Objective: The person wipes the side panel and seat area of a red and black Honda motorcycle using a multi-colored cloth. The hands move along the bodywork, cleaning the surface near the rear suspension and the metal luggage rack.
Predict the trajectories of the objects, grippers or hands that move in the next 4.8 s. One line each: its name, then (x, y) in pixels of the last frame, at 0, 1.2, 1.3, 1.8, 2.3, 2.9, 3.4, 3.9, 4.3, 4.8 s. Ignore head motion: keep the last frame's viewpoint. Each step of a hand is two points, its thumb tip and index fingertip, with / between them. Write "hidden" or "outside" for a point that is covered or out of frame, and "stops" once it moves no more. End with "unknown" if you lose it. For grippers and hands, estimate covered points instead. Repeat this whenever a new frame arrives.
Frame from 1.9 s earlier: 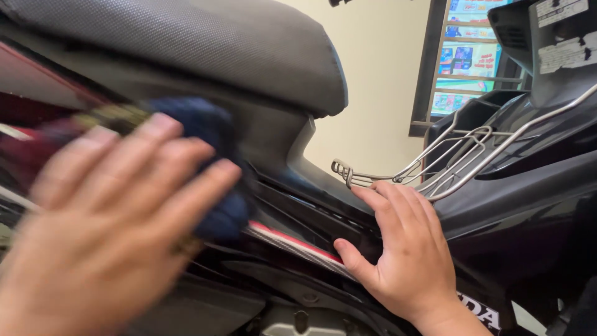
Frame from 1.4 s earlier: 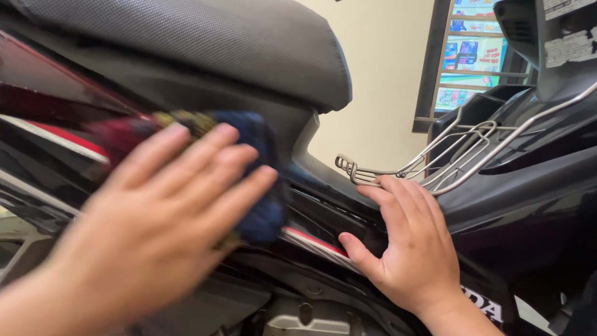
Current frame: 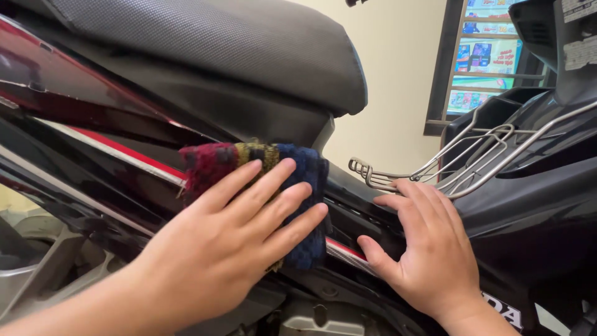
red, yellow and blue cloth: (255, 201) (233, 171) (165, 145) (198, 168) (242, 183) (197, 167) (208, 169) (224, 172) (234, 172) (254, 182)
left hand: (264, 252)/(320, 207) (277, 225)/(294, 162) (233, 209)/(250, 139) (253, 214)/(269, 158) (293, 229)/(303, 168) (260, 216)/(264, 147) (270, 209)/(270, 145) (282, 212)/(285, 149) (295, 209)/(288, 148) (305, 222)/(307, 159)

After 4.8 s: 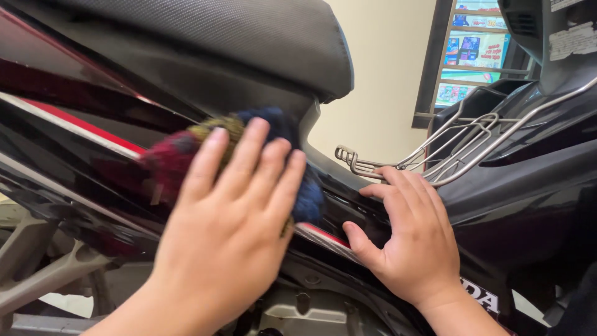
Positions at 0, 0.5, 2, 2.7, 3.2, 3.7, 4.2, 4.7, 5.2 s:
red, yellow and blue cloth: (236, 173) (246, 150) (135, 149) (258, 204) (166, 171) (134, 134) (116, 115) (136, 124) (134, 124)
left hand: (289, 215)/(292, 149) (280, 219)/(307, 156) (179, 229)/(240, 162) (235, 260)/(316, 233) (210, 229)/(263, 173) (217, 198)/(235, 125) (210, 182)/(202, 92) (216, 188)/(221, 107) (211, 189)/(221, 115)

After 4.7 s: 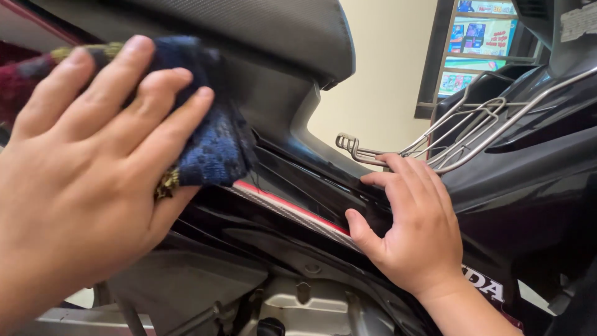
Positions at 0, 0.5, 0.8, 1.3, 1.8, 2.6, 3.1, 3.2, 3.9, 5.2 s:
red, yellow and blue cloth: (126, 114) (124, 114) (231, 166) (192, 149) (201, 160) (187, 137) (237, 135) (194, 120) (172, 155) (248, 170)
left hand: (211, 180)/(215, 96) (207, 182)/(215, 105) (288, 207)/(296, 141) (268, 197)/(269, 125) (271, 202)/(277, 135) (246, 197)/(267, 125) (260, 211)/(299, 138) (223, 203)/(269, 124) (148, 221)/(253, 193) (241, 223)/(314, 186)

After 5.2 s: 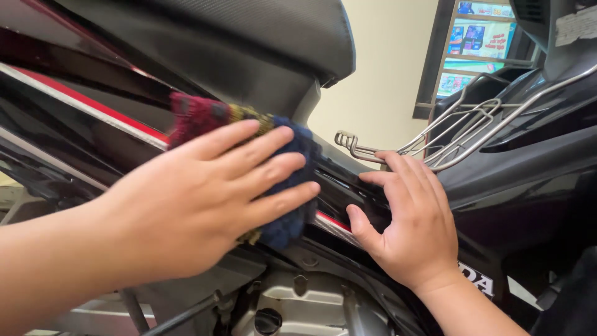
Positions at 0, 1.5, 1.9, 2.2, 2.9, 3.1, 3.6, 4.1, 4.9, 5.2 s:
red, yellow and blue cloth: (243, 168) (196, 157) (125, 110) (224, 148) (126, 111) (222, 156) (191, 153) (343, 190) (376, 211) (465, 254)
left hand: (235, 221)/(307, 185) (251, 219)/(273, 138) (211, 186)/(219, 95) (267, 200)/(286, 131) (204, 184)/(211, 94) (268, 210)/(290, 140) (233, 215)/(272, 147) (337, 235)/(372, 149) (296, 261)/(324, 162) (297, 263)/(323, 161)
right hand: (355, 207)/(365, 179) (356, 205)/(366, 179) (358, 206)/(367, 180) (358, 207)/(368, 180) (358, 206)/(368, 179) (358, 206)/(368, 179) (358, 206)/(367, 180) (333, 218)/(366, 155) (343, 251)/(352, 193) (421, 279)/(429, 230)

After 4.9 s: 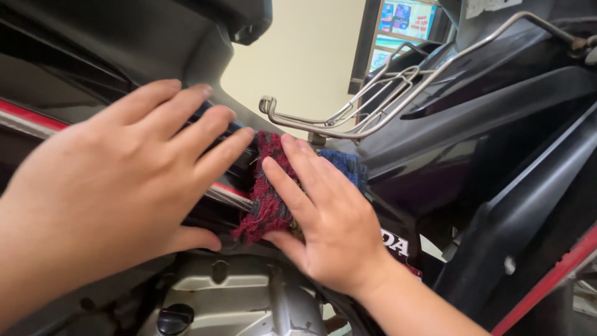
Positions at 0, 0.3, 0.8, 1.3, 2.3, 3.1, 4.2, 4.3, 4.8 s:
red, yellow and blue cloth: (300, 187) (388, 225) (390, 227) (390, 230) (379, 220) (356, 195) (370, 195) (359, 182) (366, 187)
left hand: (212, 251)/(237, 132) (213, 252)/(236, 130) (215, 254)/(234, 132) (219, 257)/(233, 134) stops
right hand: (266, 233)/(273, 167) (348, 254)/(355, 204) (354, 257)/(353, 215) (350, 260)/(351, 218) (341, 253)/(346, 203) (320, 222)/(326, 173) (338, 225)/(337, 180) (331, 210)/(329, 166) (336, 218)/(337, 172)

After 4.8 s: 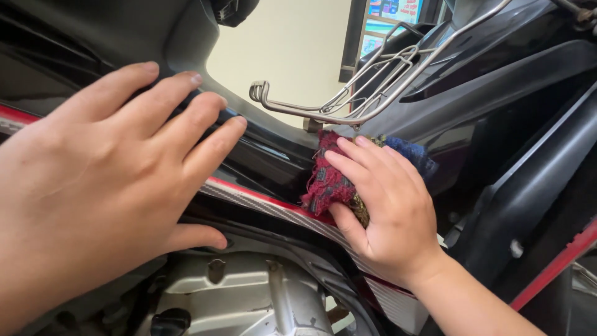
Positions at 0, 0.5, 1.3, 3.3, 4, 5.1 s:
red, yellow and blue cloth: (366, 175) (339, 171) (394, 225) (350, 193) (325, 180) (346, 207)
right hand: (336, 209)/(336, 162) (310, 204)/(313, 152) (371, 259)/(365, 217) (316, 227)/(317, 174) (299, 216)/(299, 164) (317, 251)/(314, 197)

